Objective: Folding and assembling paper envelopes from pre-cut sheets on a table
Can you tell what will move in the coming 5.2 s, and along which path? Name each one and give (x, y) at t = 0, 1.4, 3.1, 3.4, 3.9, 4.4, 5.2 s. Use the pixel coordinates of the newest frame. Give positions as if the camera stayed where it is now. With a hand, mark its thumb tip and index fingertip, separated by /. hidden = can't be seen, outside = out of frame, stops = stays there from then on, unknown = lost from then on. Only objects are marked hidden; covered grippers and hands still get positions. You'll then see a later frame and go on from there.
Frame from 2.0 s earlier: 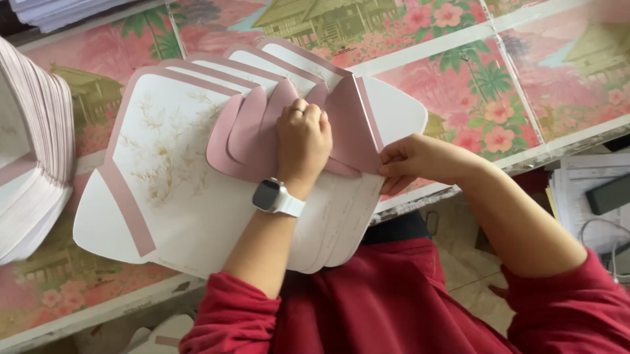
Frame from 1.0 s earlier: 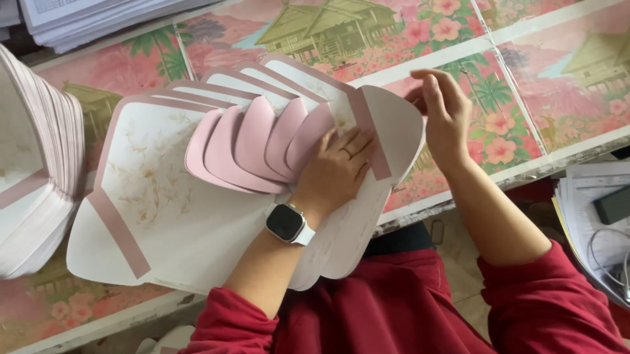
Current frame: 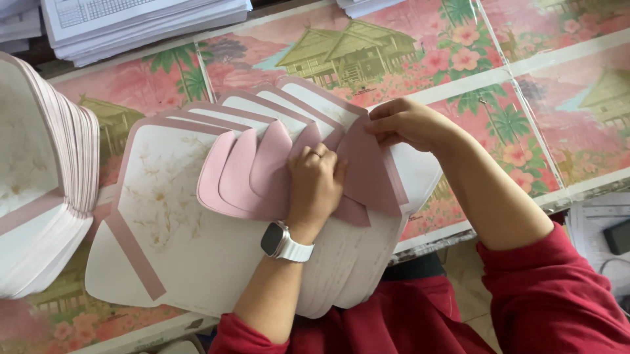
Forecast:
fanned stack of pink and white envelope sheets: (264, 197) (267, 204) (263, 176) (287, 157) (284, 168) (250, 202) (265, 203)
left hand: (346, 164)/(334, 171) (348, 160)/(331, 170) (361, 169)/(343, 158) (347, 166)/(350, 158) (348, 166)/(351, 163) (350, 161)/(343, 162) (379, 194)/(387, 179)
right hand: (367, 126)/(361, 128) (390, 210)/(397, 212) (379, 137)/(362, 106) (395, 97)/(386, 90) (389, 137)/(381, 137) (384, 199)/(389, 202) (415, 152)/(426, 129)

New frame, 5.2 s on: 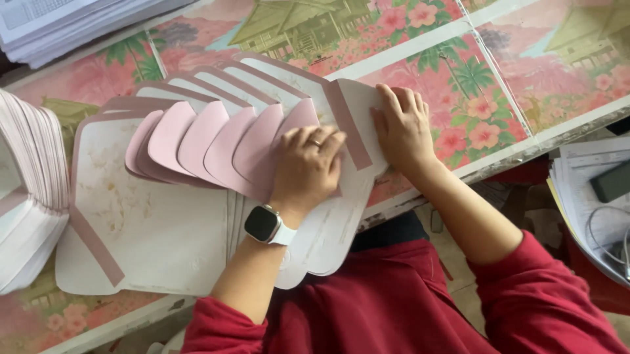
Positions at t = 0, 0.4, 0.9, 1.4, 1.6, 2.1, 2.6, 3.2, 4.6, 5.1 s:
fanned stack of pink and white envelope sheets: (226, 177) (223, 171) (222, 172) (218, 170) (217, 169) (222, 170) (227, 174) (224, 174) (229, 162) (219, 176)
left hand: (340, 157)/(345, 141) (341, 152)/(352, 134) (308, 121)/(294, 123) (305, 130)/(297, 134) (308, 130)/(298, 135) (307, 126)/(297, 134) (339, 155)/(348, 153) (348, 157)/(355, 133) (312, 130)/(303, 136) (312, 127)/(295, 131)
right hand: (374, 112)/(381, 86) (373, 68)/(358, 56) (320, 102)/(306, 87) (319, 94)/(327, 100) (328, 121)/(332, 127) (349, 169)/(362, 176) (361, 118)/(383, 85) (381, 72)/(366, 67) (342, 127)/(347, 134) (359, 174)/(368, 184)

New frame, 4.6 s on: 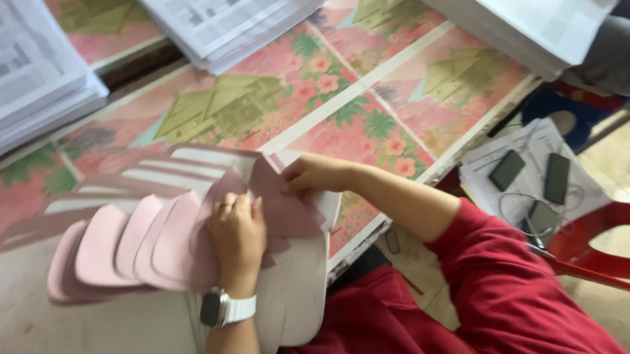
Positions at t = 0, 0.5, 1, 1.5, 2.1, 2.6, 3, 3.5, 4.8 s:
fanned stack of pink and white envelope sheets: (177, 261) (169, 279) (173, 277) (176, 277) (166, 279) (154, 281) (156, 283) (157, 278) (186, 262)
left hand: (257, 204)/(249, 211) (257, 202)/(241, 210) (291, 223)/(295, 214) (298, 220)/(299, 197) (261, 201)/(244, 214) (255, 203)/(245, 213) (257, 204)/(245, 211) (256, 203)/(237, 205) (280, 211)/(281, 215)
right hand: (284, 194)/(291, 198) (312, 233)/(322, 239) (310, 177)/(311, 152) (293, 148)/(273, 136) (265, 148)/(257, 146) (266, 174)/(264, 178) (294, 205)/(290, 211) (315, 214)/(320, 217) (259, 176)/(255, 149)

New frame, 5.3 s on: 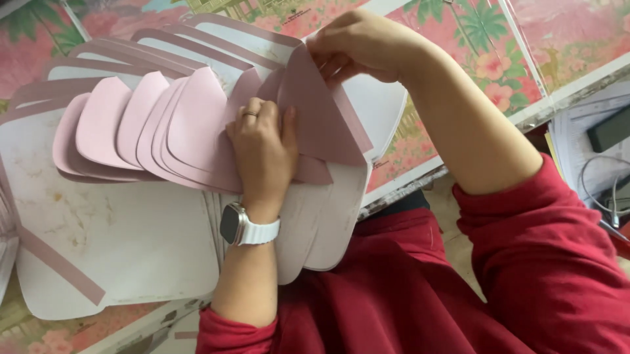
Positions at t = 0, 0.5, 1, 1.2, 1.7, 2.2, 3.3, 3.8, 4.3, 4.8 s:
fanned stack of pink and white envelope sheets: (197, 167) (192, 170) (195, 173) (200, 173) (214, 174) (209, 175) (207, 173) (211, 163) (180, 167) (176, 172)
left hand: (293, 110)/(281, 123) (294, 110)/(282, 122) (294, 111)/(284, 120) (295, 113)/(279, 97) (326, 136)/(331, 141) (346, 147)/(355, 125) (340, 138)/(352, 114) (337, 144)/(339, 133) (289, 101)/(271, 120) (293, 109)/(279, 121)
right hand: (311, 43)/(308, 58) (325, 101)/(328, 103) (353, 150)/(359, 160) (357, 149)/(370, 164) (356, 94)/(376, 65) (379, 67)/(376, 62) (381, 62)/(376, 56) (324, 56)/(311, 28) (312, 23)/(302, 32) (320, 83)/(319, 88)

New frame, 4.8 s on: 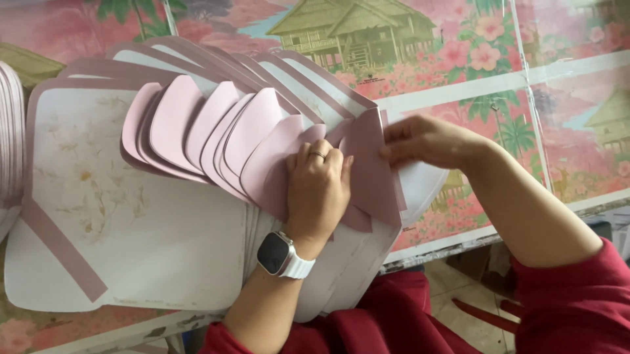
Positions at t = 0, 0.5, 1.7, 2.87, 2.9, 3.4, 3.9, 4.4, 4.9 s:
fanned stack of pink and white envelope sheets: (222, 187) (222, 189) (267, 197) (236, 182) (235, 182) (234, 178) (235, 180) (250, 192) (270, 197)
left hand: (351, 161)/(336, 168) (352, 161)/(338, 166) (387, 201)/(406, 187) (351, 160)/(338, 168) (351, 160)/(339, 167) (350, 161)/(338, 166) (369, 174)/(376, 164) (398, 214)/(411, 187) (388, 206)/(392, 200)
right hand: (379, 144)/(373, 147) (383, 185)/(382, 192) (456, 125)/(430, 104) (379, 142)/(376, 148) (381, 152)/(376, 156) (384, 194)/(384, 200) (425, 169)/(429, 151) (422, 156)/(434, 140) (436, 132)/(420, 103)

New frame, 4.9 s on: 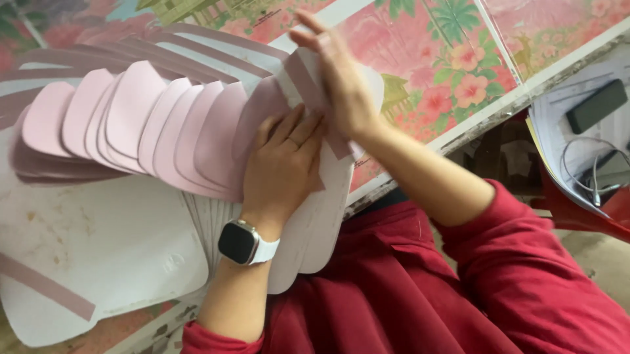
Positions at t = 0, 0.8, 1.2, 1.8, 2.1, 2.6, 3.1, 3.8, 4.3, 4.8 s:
fanned stack of pink and white envelope sheets: (177, 177) (230, 149) (229, 145) (232, 146) (232, 143) (253, 154) (266, 153) (182, 164) (171, 170) (182, 176)
left hand: (317, 145)/(321, 137) (276, 118)/(255, 142) (275, 118)/(253, 143) (267, 123)/(254, 146) (265, 120)/(248, 140) (317, 156)/(335, 163) (339, 143)/(350, 122) (276, 116)/(257, 121) (272, 115)/(262, 130) (270, 117)/(262, 130)
right hand: (320, 46)/(300, 19) (299, 74)/(308, 70) (299, 78)/(297, 80) (332, 145)/(339, 146) (339, 163)/(362, 160) (342, 91)/(366, 62) (378, 50)/(356, 47) (287, 92)/(271, 64) (291, 78)/(286, 79) (327, 154)/(330, 159)

